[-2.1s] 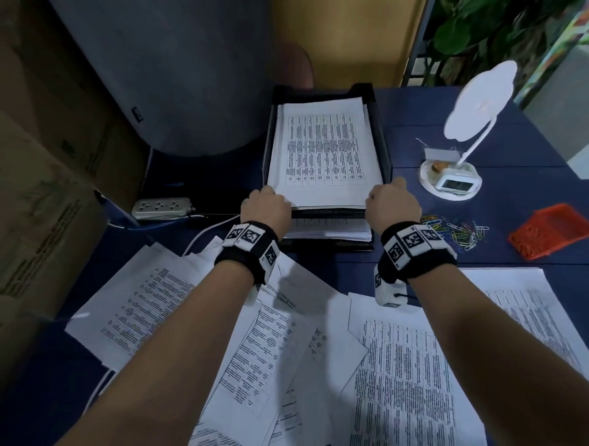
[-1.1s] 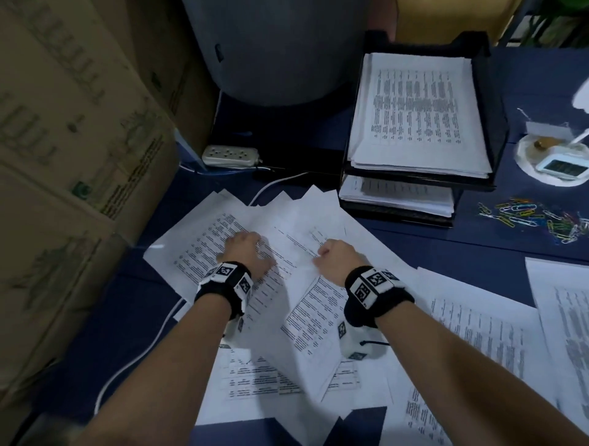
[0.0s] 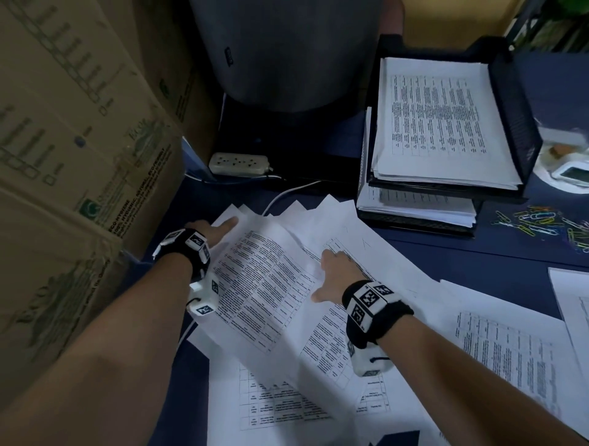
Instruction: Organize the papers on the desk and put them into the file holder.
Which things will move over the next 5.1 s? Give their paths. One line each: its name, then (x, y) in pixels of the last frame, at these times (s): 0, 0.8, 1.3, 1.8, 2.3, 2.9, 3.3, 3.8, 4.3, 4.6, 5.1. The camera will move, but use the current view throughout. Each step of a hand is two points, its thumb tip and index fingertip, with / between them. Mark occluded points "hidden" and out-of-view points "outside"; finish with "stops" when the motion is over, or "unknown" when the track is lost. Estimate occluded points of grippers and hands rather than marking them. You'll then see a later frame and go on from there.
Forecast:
stack of printed sheets: (260, 287) (292, 317) (339, 241) (401, 202) (405, 167) (482, 102) (454, 109) (445, 121) stops
printed paper sheet: hidden hidden hidden hidden hidden hidden hidden hidden hidden (342, 324) (326, 317)
left hand: (239, 218)/(202, 223) (273, 234)/(239, 232) (299, 212)/(283, 202) (343, 193)/(335, 173) (355, 184)/(353, 181) (390, 174)/(383, 132) (388, 158)/(396, 124) (419, 171)/(403, 172) (380, 200)/(379, 192) (327, 266)/(327, 260) (301, 290)/(261, 254)
right hand: (314, 298)/(324, 266) (305, 264)/(313, 262) (384, 228)/(380, 213) (449, 208)/(465, 187) (448, 239)/(452, 224) (515, 190)/(519, 175) (514, 164)/(516, 152) (486, 177)/(492, 177) (488, 198)/(483, 204) (414, 273)/(407, 275) (369, 309)/(373, 290)

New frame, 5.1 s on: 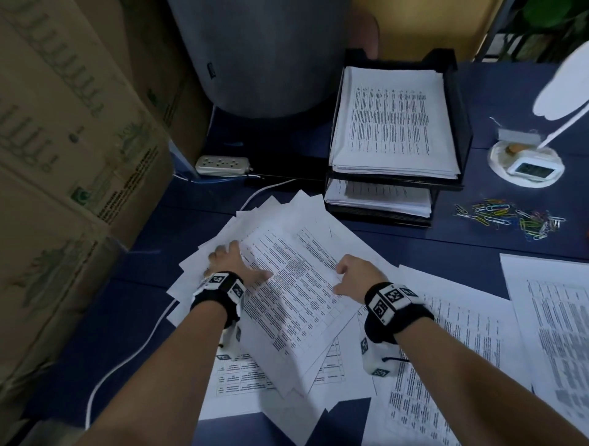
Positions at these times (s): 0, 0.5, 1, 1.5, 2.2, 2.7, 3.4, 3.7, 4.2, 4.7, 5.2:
printed paper sheet: (293, 299) (291, 295) (301, 282) (361, 238) (383, 202) (376, 199) (382, 197) stops
printed paper sheet: hidden hidden hidden hidden hidden (288, 303) (277, 282) (281, 278) (345, 277) (357, 211) (392, 137)
printed paper sheet: hidden hidden hidden hidden hidden hidden hidden hidden (272, 304) (299, 310) (299, 310)
left hand: (271, 274)/(237, 244) (259, 263)/(231, 249) (273, 242)/(261, 224) (305, 231)/(291, 237) (346, 206)/(332, 187) (326, 215)/(324, 211) (260, 255)/(238, 224) (253, 223)/(250, 216) (268, 215)/(260, 206) (307, 210)/(306, 206) (328, 178)/(321, 182)
right hand: (332, 291)/(337, 275) (331, 290)/(336, 277) (343, 266)/(344, 270) (408, 268)/(419, 253) (425, 218)/(430, 212) (433, 201)/(441, 198) (325, 289)/(328, 264) (331, 279)/(330, 266) (381, 256)/(380, 258) (402, 203)/(400, 195) (423, 188)/(426, 181)

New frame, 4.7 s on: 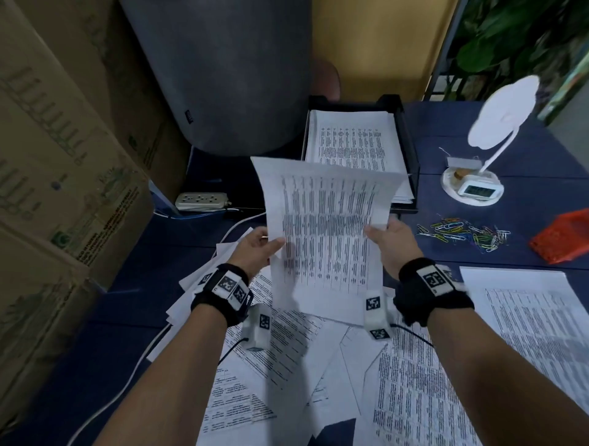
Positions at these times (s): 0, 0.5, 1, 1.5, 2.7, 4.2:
printed paper sheet: (327, 237) (351, 172) (359, 146) (359, 152) (354, 155) hidden
printed paper sheet: (281, 345) (281, 345) (281, 345) (281, 345) (272, 298) (354, 163)
left hand: (282, 239)/(282, 236) (300, 209)/(294, 213) (316, 178)/(315, 172) (320, 189)/(312, 190) (229, 262)/(205, 252) (326, 203)/(318, 185)
right hand: (366, 227)/(365, 220) (383, 213)/(385, 206) (410, 190)/(406, 179) (397, 193)/(401, 196) (324, 299)/(322, 294) (401, 200)/(402, 186)

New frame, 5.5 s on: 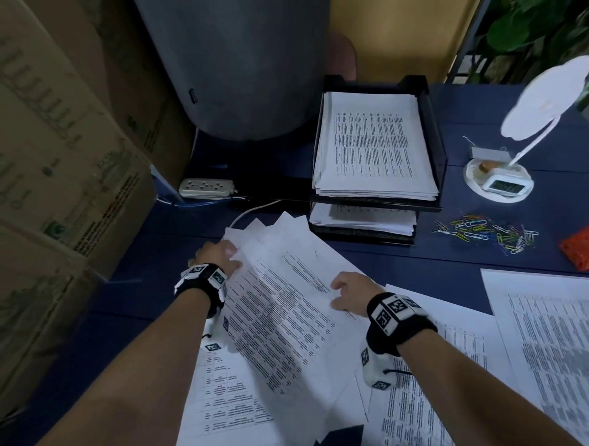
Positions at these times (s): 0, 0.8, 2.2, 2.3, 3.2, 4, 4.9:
bundle of printed sheets: (281, 322) (342, 328) (324, 371) (320, 364) (315, 289) (305, 203) (346, 141)
left hand: (240, 263)/(232, 253) (253, 293)/(255, 285) (247, 319)/(246, 316) (252, 308)/(249, 309) (232, 236)/(211, 238) (257, 192)/(250, 179) (290, 180)/(261, 157)
right hand: (330, 304)/(330, 289) (363, 288)/(362, 272) (328, 319)/(321, 318) (331, 311)/(323, 309) (366, 262)/(361, 262) (347, 201)/(360, 187) (381, 210)/(379, 202)

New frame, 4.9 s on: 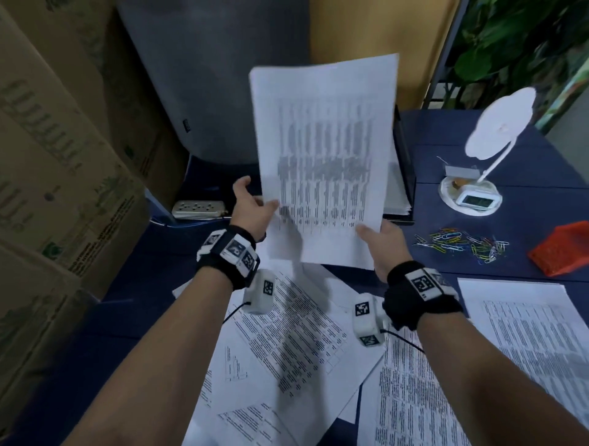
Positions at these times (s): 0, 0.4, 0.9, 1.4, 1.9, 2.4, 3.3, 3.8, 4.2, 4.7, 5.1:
bundle of printed sheets: (324, 164) (355, 133) (352, 162) (351, 165) (351, 165) (351, 165) hidden hidden hidden hidden hidden
printed paper sheet: (290, 336) (290, 336) (290, 336) (290, 336) (288, 332) (286, 327) (314, 140) (363, 139) (353, 162) stops
left hand: (275, 199)/(248, 179) (301, 197)/(309, 177) (319, 204)/(315, 191) (283, 251)/(278, 239) (251, 316)/(224, 290) (250, 311)/(211, 271) (268, 183)/(268, 188) (298, 200)/(302, 198) (303, 188)/(299, 177) (322, 194)/(309, 183) (285, 223)/(278, 223)
right hand: (359, 225)/(357, 217) (393, 190)/(391, 174) (401, 200)/(394, 192) (372, 251)/(368, 252) (334, 315)/(338, 300) (329, 308)/(325, 308) (362, 196)/(359, 187) (400, 169)/(401, 163) (400, 208)/(401, 190) (393, 197)/(397, 190) (374, 222)/(376, 221)

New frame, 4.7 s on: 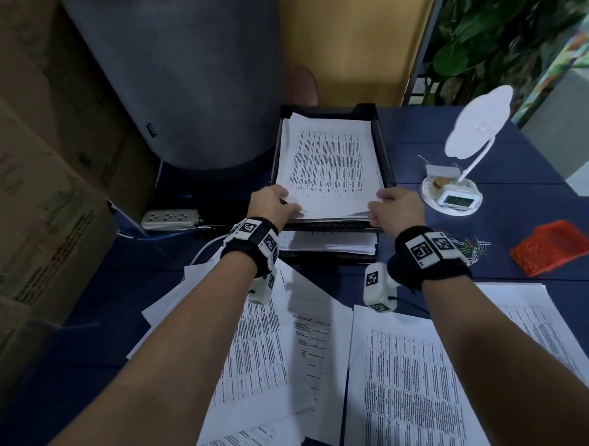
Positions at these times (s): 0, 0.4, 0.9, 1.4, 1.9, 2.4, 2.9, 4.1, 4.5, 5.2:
thin bundle of printed sheets: (250, 349) (250, 349) (243, 338) (242, 334) (269, 327) (379, 362) (457, 381) (513, 354) (552, 255) (494, 255)
printed paper sheet: (532, 326) (532, 326) (532, 326) (532, 326) (532, 326) (532, 326) (532, 326) outside hidden hidden
printed paper sheet: (411, 388) (411, 388) (411, 388) (411, 388) (411, 388) (411, 388) (411, 388) (424, 420) (424, 399) (424, 399)
left hand: (298, 202)/(284, 191) (260, 234)/(252, 235) (209, 283)/(190, 271) (204, 263)/(205, 259) (222, 257)/(224, 251) (333, 310)/(331, 319) (390, 334)/(379, 306) (472, 357)/(443, 307) (468, 234)/(457, 234) (431, 228)/(426, 213)
right hand: (372, 204)/(376, 195) (354, 231)/(355, 229) (292, 312)/(294, 301) (285, 310)/(299, 292) (304, 306)/(303, 294) (430, 344)/(423, 338) (520, 370)/(522, 369) (588, 338)/(578, 334) outside (538, 262)/(552, 244)

